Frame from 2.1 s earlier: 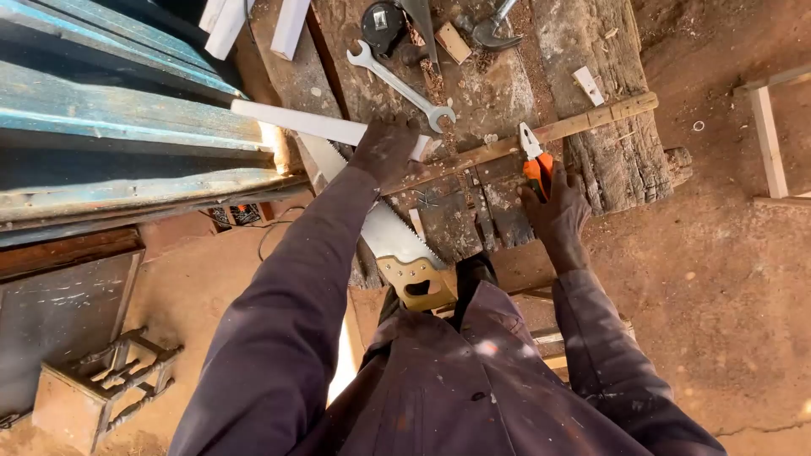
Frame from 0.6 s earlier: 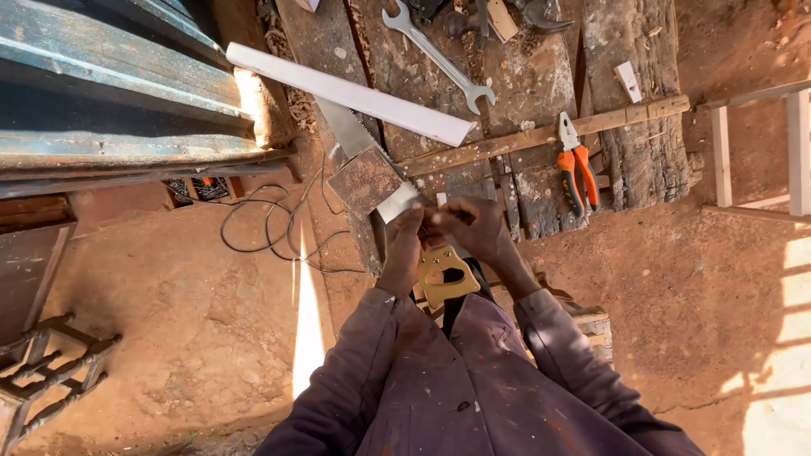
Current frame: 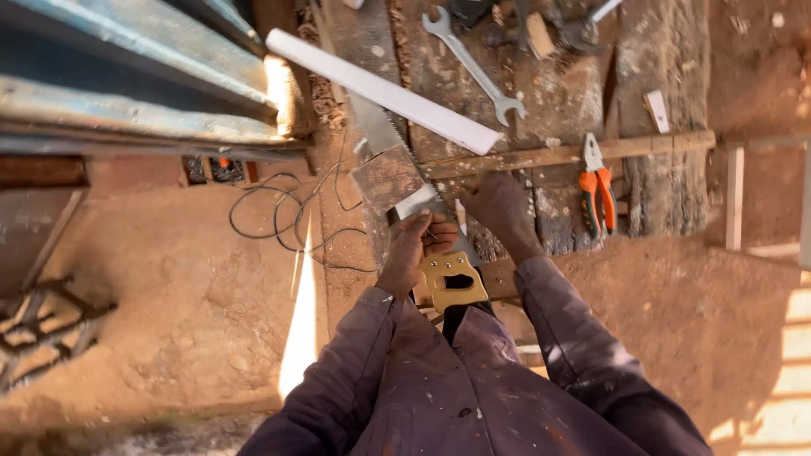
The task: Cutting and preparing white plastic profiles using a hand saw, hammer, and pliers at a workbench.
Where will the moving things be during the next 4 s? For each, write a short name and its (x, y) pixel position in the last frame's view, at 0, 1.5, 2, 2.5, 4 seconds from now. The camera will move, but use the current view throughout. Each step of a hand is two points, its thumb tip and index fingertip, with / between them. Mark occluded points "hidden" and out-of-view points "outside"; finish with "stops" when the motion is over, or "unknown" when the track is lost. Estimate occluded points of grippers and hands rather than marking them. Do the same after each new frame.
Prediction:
left hand: (427, 209)/(443, 217) (235, 214)/(241, 215) (210, 207)/(216, 210) (337, 250)/(341, 255) (419, 272)/(422, 275)

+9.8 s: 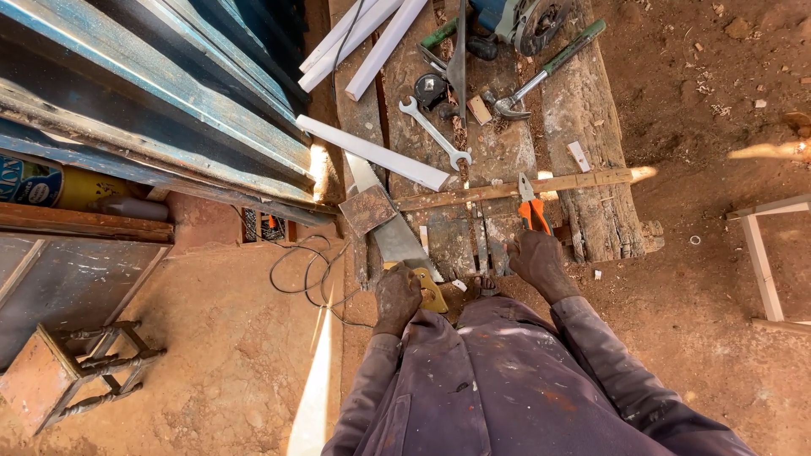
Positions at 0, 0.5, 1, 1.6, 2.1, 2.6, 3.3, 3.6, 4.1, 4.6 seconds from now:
left hand: (418, 278)/(414, 278) (417, 277)/(413, 277) (417, 278)/(413, 278) (416, 276)/(412, 277) (415, 275)/(412, 278) (415, 276)/(412, 279) (414, 275)/(411, 278) (415, 274)/(412, 278) (416, 277)/(416, 275) (383, 174)/(385, 175)
right hand: (508, 245)/(516, 242) (508, 244)/(516, 240) (508, 247)/(515, 246) (508, 244)/(518, 240) (506, 241)/(517, 240) (507, 243)/(518, 242) (505, 242)/(516, 239) (506, 240)/(515, 236) (484, 196)/(485, 199) (463, 151)/(466, 164)

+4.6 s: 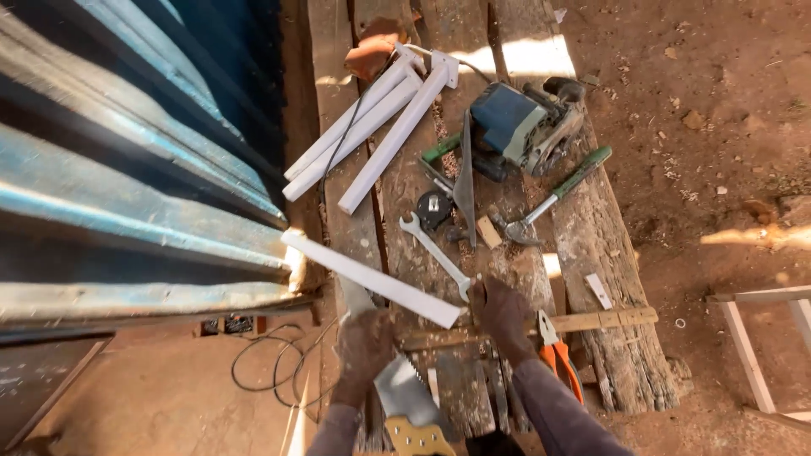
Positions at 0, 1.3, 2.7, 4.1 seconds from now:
white profile with end plate: (397, 137) hidden outside outside
right hand: (476, 283)/(478, 295) (657, 268)/(621, 247) (502, 428)/(500, 430) (558, 229)/(553, 225)

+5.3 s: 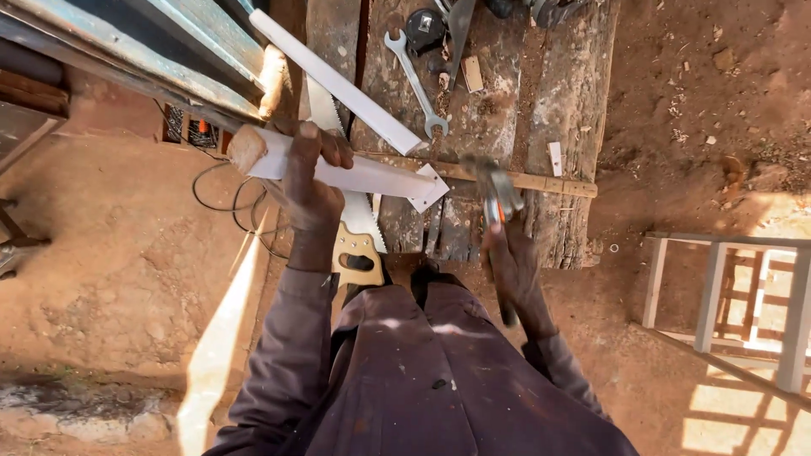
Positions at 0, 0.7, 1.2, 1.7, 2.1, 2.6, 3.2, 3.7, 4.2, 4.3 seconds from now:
white profile with end plate: (342, 170) (319, 175) (348, 220) (369, 189) (324, 168) (302, 170) (298, 171) (297, 195) (295, 210) (299, 209)
green-handled claw hammer: (499, 234) (502, 255) (469, 265) (499, 229) (454, 262) (485, 221) (480, 277) (478, 239) (479, 234) (475, 233)
left hand: (316, 131)/(320, 147) (271, 137)/(283, 158) (344, 202)/(327, 186) (369, 154)/(371, 146) (287, 112)/(288, 126) (225, 123)/(231, 145) (192, 114)/(195, 127) (194, 164)/(204, 178) (189, 202)/(198, 208) (186, 198)/(199, 202)
right hand: (503, 224)/(484, 268) (500, 239)/(482, 278) (469, 263)/(473, 291) (504, 216)/(485, 255) (458, 230)/(465, 236) (478, 231)/(469, 247) (479, 263)/(475, 298) (470, 218)/(466, 241) (470, 225)/(467, 256) (453, 228)/(459, 244)

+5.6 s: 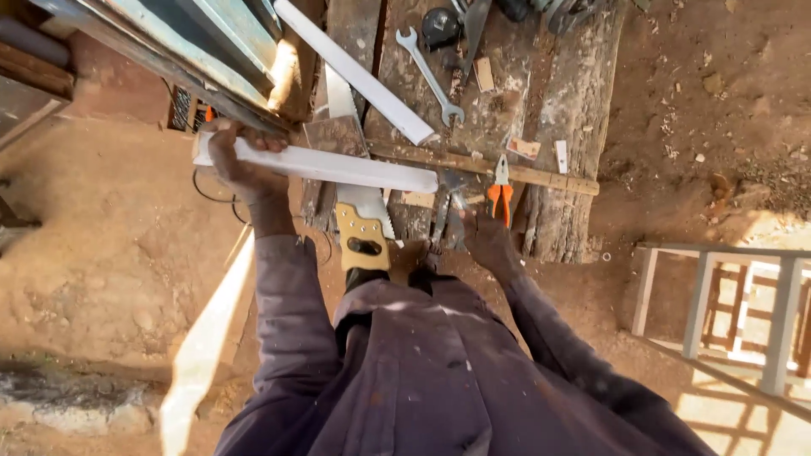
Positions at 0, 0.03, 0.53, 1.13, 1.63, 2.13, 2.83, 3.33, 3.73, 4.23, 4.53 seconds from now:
white profile with end plate: (317, 165) (320, 148) (315, 174) (315, 184) (319, 185) (316, 198) (352, 223) (366, 227) (370, 231) (360, 218) (331, 190)
green-handled claw hammer: (461, 218) (463, 203) (501, 196) (491, 224) (477, 208) (467, 215) (490, 222) (508, 227) (514, 233) (524, 233) (520, 222)
left hand: (229, 130)/(235, 133) (227, 131)/(236, 136) (218, 147)/(225, 153) (216, 161)/(225, 165) (217, 175)/(225, 177) (217, 177)/(225, 181) (236, 210)/(254, 220) (251, 222)/(268, 229) (254, 213)/(267, 220) (256, 191)/(298, 177) (276, 177)/(311, 164)
right hand: (463, 216)/(468, 231) (465, 224)/(470, 230) (504, 190)/(482, 224) (490, 216)/(479, 242) (474, 215)/(469, 239) (470, 205)/(474, 237) (472, 209)/(467, 213) (493, 215)/(485, 218) (497, 224)/(493, 236) (509, 226)/(500, 236) (523, 209)/(510, 222)

